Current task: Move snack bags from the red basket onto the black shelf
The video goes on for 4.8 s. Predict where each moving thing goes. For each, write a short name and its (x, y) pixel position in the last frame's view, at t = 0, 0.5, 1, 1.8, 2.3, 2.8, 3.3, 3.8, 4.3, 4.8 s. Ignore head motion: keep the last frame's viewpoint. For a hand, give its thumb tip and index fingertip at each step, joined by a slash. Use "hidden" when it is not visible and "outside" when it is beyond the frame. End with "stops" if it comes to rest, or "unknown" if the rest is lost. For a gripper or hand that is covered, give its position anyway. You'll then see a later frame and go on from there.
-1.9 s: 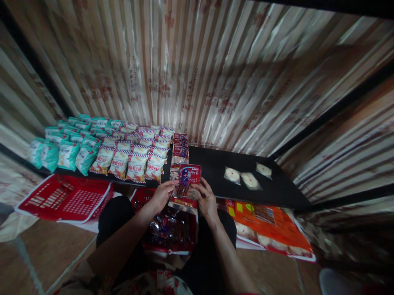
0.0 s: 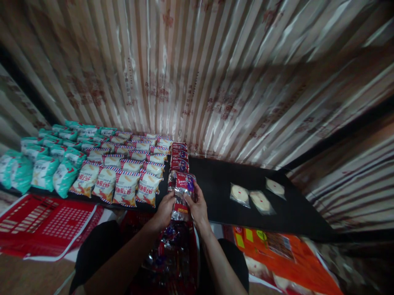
red and silver foil snack bag: (183, 195) (179, 185) (179, 184) (179, 184) (179, 183) (179, 182) (178, 181) (178, 181) (178, 182) (175, 192)
left hand: (183, 197)/(182, 193) (177, 185)/(171, 175) (172, 191)/(174, 183) (171, 192)/(174, 183) (175, 191)/(176, 181) (179, 193)/(179, 180) (179, 197)/(179, 184) (178, 197)/(178, 184) (177, 197)/(177, 182) (177, 216)/(179, 202)
right hand: (186, 193)/(194, 182) (183, 181)/(188, 172) (183, 181)/(185, 176) (182, 182)/(183, 176) (181, 183)/(184, 177) (177, 176)/(176, 171) (174, 178)/(173, 171) (173, 178)/(172, 170) (178, 178)/(178, 173) (177, 200)/(175, 194)

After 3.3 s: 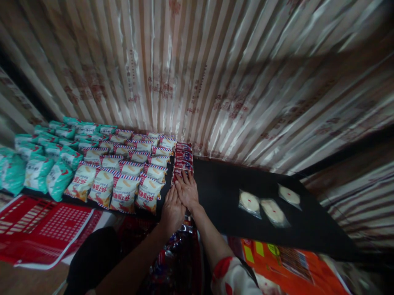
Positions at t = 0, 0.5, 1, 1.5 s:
red and silver foil snack bag: (182, 185) (182, 185) (182, 187) (179, 199)
left hand: (182, 203)/(183, 189) (181, 204)/(181, 189) (181, 203)/(180, 187) (180, 227)/(182, 210)
right hand: (178, 182)/(176, 175) (177, 182)/(175, 173) (182, 184)/(181, 177) (181, 209)/(178, 201)

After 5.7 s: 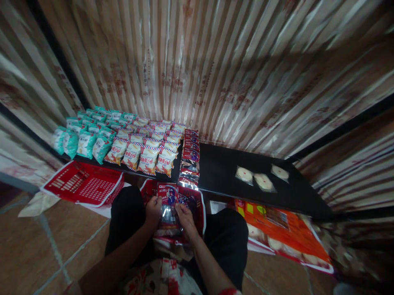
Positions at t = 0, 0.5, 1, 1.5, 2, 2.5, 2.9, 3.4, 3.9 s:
red and silver foil snack bag: (168, 206) (172, 203) (182, 197) (192, 196) (204, 191) (202, 185) (196, 179) (198, 181) (200, 178)
left hand: (160, 198)/(159, 205) (163, 198)/(161, 206) (176, 191)/(174, 195) (188, 198)/(184, 193) (195, 203)/(193, 189) (195, 195)/(192, 181) (188, 190)/(189, 179) (189, 193)/(191, 183) (187, 185)/(187, 175)
right hand: (176, 204)/(176, 212) (181, 204)/(182, 213) (191, 196)/(189, 203) (202, 196)/(199, 202) (214, 192)/(211, 196) (211, 183)/(208, 189) (204, 177)/(202, 182) (206, 180)/(204, 184) (209, 176)/(206, 180)

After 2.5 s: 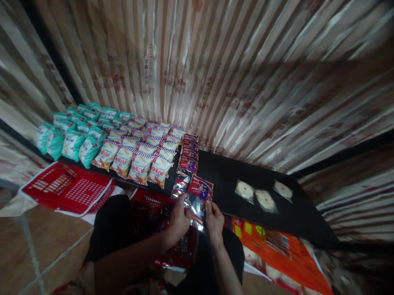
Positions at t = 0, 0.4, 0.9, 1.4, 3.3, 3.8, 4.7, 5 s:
red and silver foil snack bag: (197, 201) (191, 194) (193, 196) (195, 192) (188, 180) stops
left hand: (188, 212)/(187, 195) (180, 206)/(183, 192) (182, 210)/(185, 197) (180, 199)/(182, 187) (177, 191)/(178, 182) (178, 193)/(178, 182) (185, 192)/(189, 180) (186, 192)/(189, 181)
right hand: (207, 201)/(203, 206) (200, 193)/(197, 197) (202, 196)/(199, 199) (205, 192)/(202, 195) (198, 176)/(195, 176) (196, 177)/(195, 178) (195, 181)/(195, 180) (196, 179)/(202, 174)

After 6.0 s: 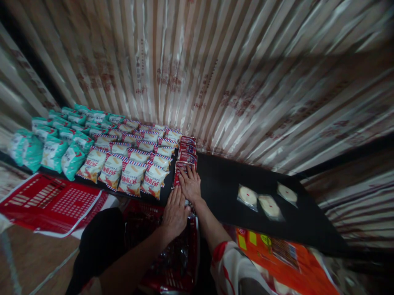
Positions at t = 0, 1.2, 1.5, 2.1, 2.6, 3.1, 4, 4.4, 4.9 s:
left hand: (186, 207)/(185, 191) (185, 207)/(184, 190) (182, 210)/(182, 194) (180, 207)/(179, 192) (181, 195)/(178, 183) (180, 190)/(178, 179) (180, 187)/(181, 177) (179, 186)/(181, 176) (180, 184)/(183, 177)
right hand: (181, 176)/(180, 169) (198, 181)/(197, 174) (200, 203)/(201, 194) (192, 200)/(197, 192) (193, 191)/(197, 184) (191, 188)/(196, 182) (191, 186)/(195, 180) (191, 186)/(196, 179) (191, 185)/(195, 177)

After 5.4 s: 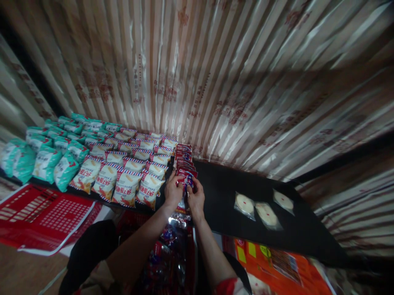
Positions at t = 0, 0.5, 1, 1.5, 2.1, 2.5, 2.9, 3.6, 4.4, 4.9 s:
red and silver foil snack bag: (185, 188) (183, 188) (182, 193) (180, 193) (181, 195) (181, 192) (180, 194) (180, 195) (179, 197) (179, 197)
left hand: (178, 183)/(184, 179) (178, 185)/(182, 177) (178, 191)/(179, 182) (178, 193)/(177, 184) (183, 208)/(183, 193) (182, 209)/(180, 192) (184, 210)/(181, 191) (181, 210)/(180, 192) (155, 264)/(163, 255) (145, 263)/(148, 261)
right hand: (189, 185)/(192, 178) (188, 185)/(190, 179) (187, 191)/(189, 183) (189, 192)/(189, 185) (193, 200)/(191, 191) (177, 184)/(176, 176) (176, 184)/(175, 176) (189, 192)/(190, 183) (167, 252)/(163, 238) (164, 261)/(161, 249)

